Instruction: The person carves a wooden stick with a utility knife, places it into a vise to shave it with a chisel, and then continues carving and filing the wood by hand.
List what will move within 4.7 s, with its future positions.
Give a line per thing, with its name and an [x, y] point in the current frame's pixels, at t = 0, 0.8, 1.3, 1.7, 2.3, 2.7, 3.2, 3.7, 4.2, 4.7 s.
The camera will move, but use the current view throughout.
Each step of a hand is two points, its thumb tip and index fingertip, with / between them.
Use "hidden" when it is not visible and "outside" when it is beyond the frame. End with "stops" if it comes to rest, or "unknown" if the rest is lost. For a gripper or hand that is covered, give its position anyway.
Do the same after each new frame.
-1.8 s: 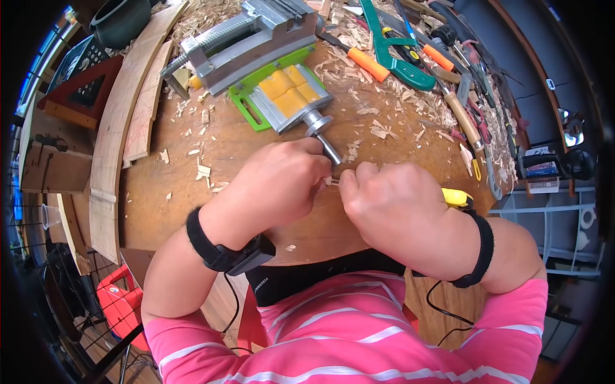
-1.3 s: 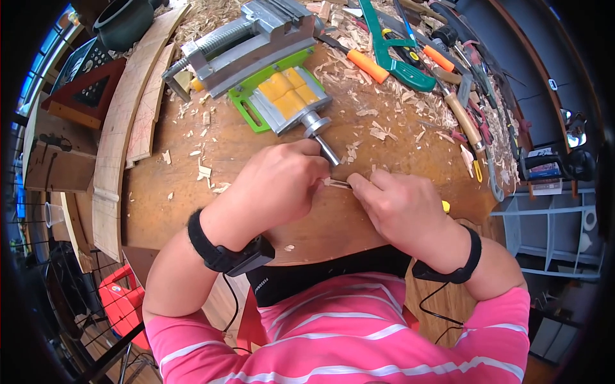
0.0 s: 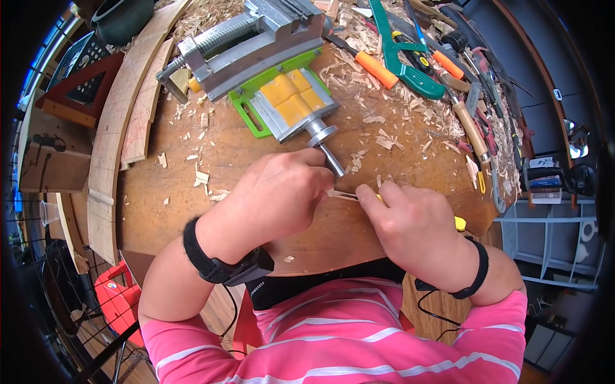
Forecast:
right hand: [381, 215]/[371, 195] [378, 214]/[370, 198] [392, 211]/[387, 200] [380, 212]/[373, 198] [384, 213]/[373, 198] [382, 218]/[374, 198] [385, 217]/[378, 202] stops

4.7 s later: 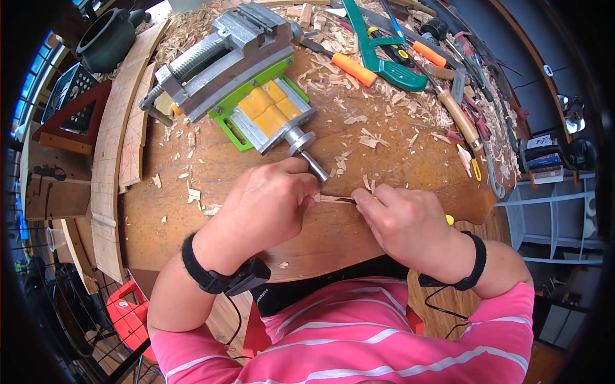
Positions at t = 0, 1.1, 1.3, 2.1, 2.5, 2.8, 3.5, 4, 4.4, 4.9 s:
yellow utility knife: [449, 219] [445, 224] [452, 218] [453, 216] [459, 219] [457, 212] [466, 217] stops
right hand: [376, 216]/[365, 200] [376, 217]/[364, 202] [374, 214]/[369, 204] [380, 216]/[369, 199] [373, 222]/[376, 215] [370, 221]/[373, 213] [391, 222]/[379, 204] [395, 220]/[382, 199] [390, 220]/[383, 204] [386, 222]/[390, 213]

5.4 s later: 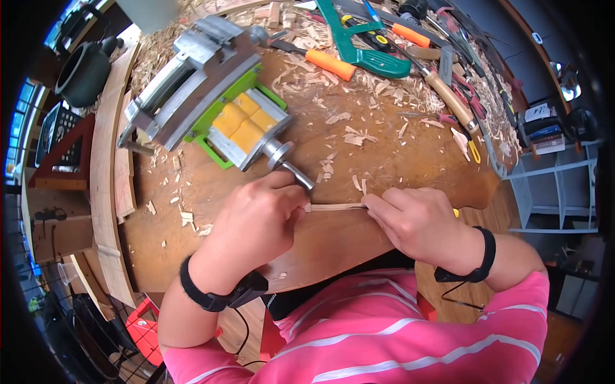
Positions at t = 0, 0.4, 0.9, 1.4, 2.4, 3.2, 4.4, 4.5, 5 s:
yellow utility knife: [455, 212] [469, 208] [466, 210] [471, 210] [493, 209] [463, 207] [465, 220] [481, 220] [441, 208]
right hand: [382, 218]/[373, 204] [404, 215]/[391, 198] [395, 220]/[387, 203] [387, 224]/[393, 214] [434, 201]/[428, 190] [398, 220]/[389, 209] [399, 220]/[395, 215] [417, 209]/[413, 202] [352, 217]/[359, 218]

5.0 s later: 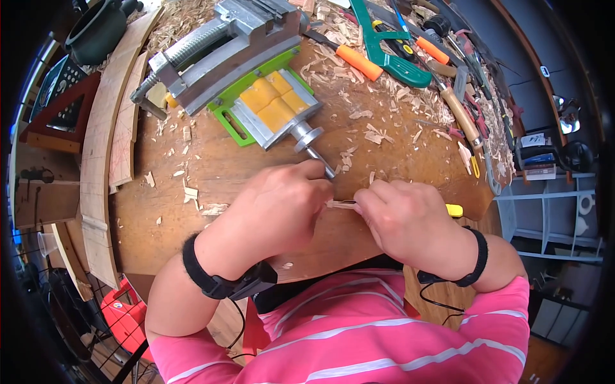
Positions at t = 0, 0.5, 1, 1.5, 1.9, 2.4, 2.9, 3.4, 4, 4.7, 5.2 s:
thin wooden stick: [341, 204] [338, 205] [335, 206] [335, 206] [335, 206] [354, 209] [373, 191] [411, 60] [357, 68] [370, 80] [360, 60]
yellow utility knife: [454, 210] [452, 212] [451, 220] [454, 219] [449, 230] [494, 217] [460, 167] [484, 104] [426, 71] [439, 90] [426, 75]
left hand: [315, 205]/[321, 199] [314, 207]/[318, 202] [313, 204]/[314, 203] [313, 207]/[312, 206] [315, 204]/[316, 203] [311, 207]/[318, 206] [329, 200]/[337, 185] [340, 70]/[343, 51] [317, 88]/[311, 65] [332, 106]/[332, 78] [312, 92]/[305, 48]
right hand: [369, 211]/[376, 212] [371, 215]/[372, 213] [367, 217]/[368, 215] [356, 218]/[360, 219] [366, 217]/[364, 215] [408, 220]/[407, 215] [446, 167]/[447, 139] [458, 88]/[460, 62] [398, 55]/[390, 56] [402, 77]/[408, 59] [418, 72]/[404, 38]

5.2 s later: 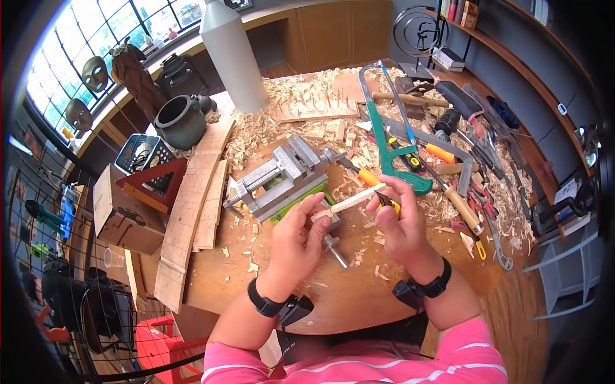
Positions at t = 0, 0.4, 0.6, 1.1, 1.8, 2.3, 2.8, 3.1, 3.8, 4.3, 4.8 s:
thin wooden stick: [350, 201] [351, 202] [352, 203] [333, 187] [340, 192] [346, 198] [346, 202] [335, 197] [277, 275] [283, 209] [314, 150]
yellow utility knife: [390, 204] [390, 206] [391, 207] [368, 216] [347, 221] [342, 227] [339, 229] [359, 213] [411, 217] [390, 219] [390, 219]
left hand: [326, 219]/[320, 194] [326, 220]/[321, 195] [328, 222]/[325, 199] [327, 221]/[327, 204] [333, 224]/[334, 208] [337, 230]/[335, 212] [344, 236]/[331, 212] [331, 230]/[329, 212] [277, 292]/[277, 285] [257, 231]/[252, 224] [289, 163]/[283, 158]
right hand: [379, 207]/[380, 178] [376, 209]/[379, 180] [376, 210]/[379, 180] [364, 217]/[362, 202] [349, 226]/[347, 216] [343, 233]/[342, 219] [343, 236]/[342, 222] [352, 227]/[353, 213] [359, 232]/[368, 220] [398, 184]/[400, 172] [408, 173]/[402, 148]

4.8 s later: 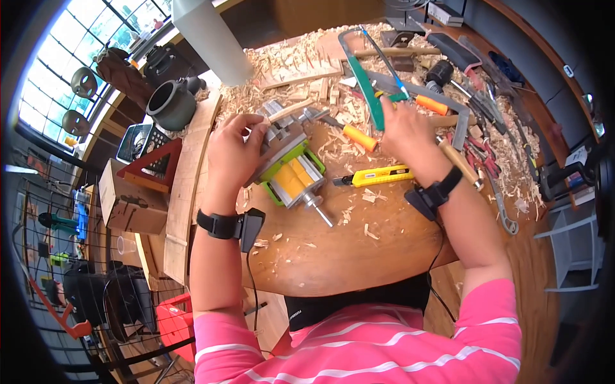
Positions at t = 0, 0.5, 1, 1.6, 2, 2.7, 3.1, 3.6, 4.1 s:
thin wooden stick: [286, 111] [286, 112] [272, 119] [269, 124] [287, 109] stops
green-handled hacksaw: [370, 93] [358, 111] [307, 133] [302, 148] [292, 159] [303, 177] [297, 183] [300, 180] [314, 181]
right hand: [395, 126]/[386, 101] [381, 177]/[380, 131] [335, 204]/[333, 165] [339, 231]/[339, 184] [332, 234]/[331, 184] [347, 271]/[360, 202] [343, 273]/[352, 204] [346, 263]/[355, 198] [356, 273]/[365, 203]

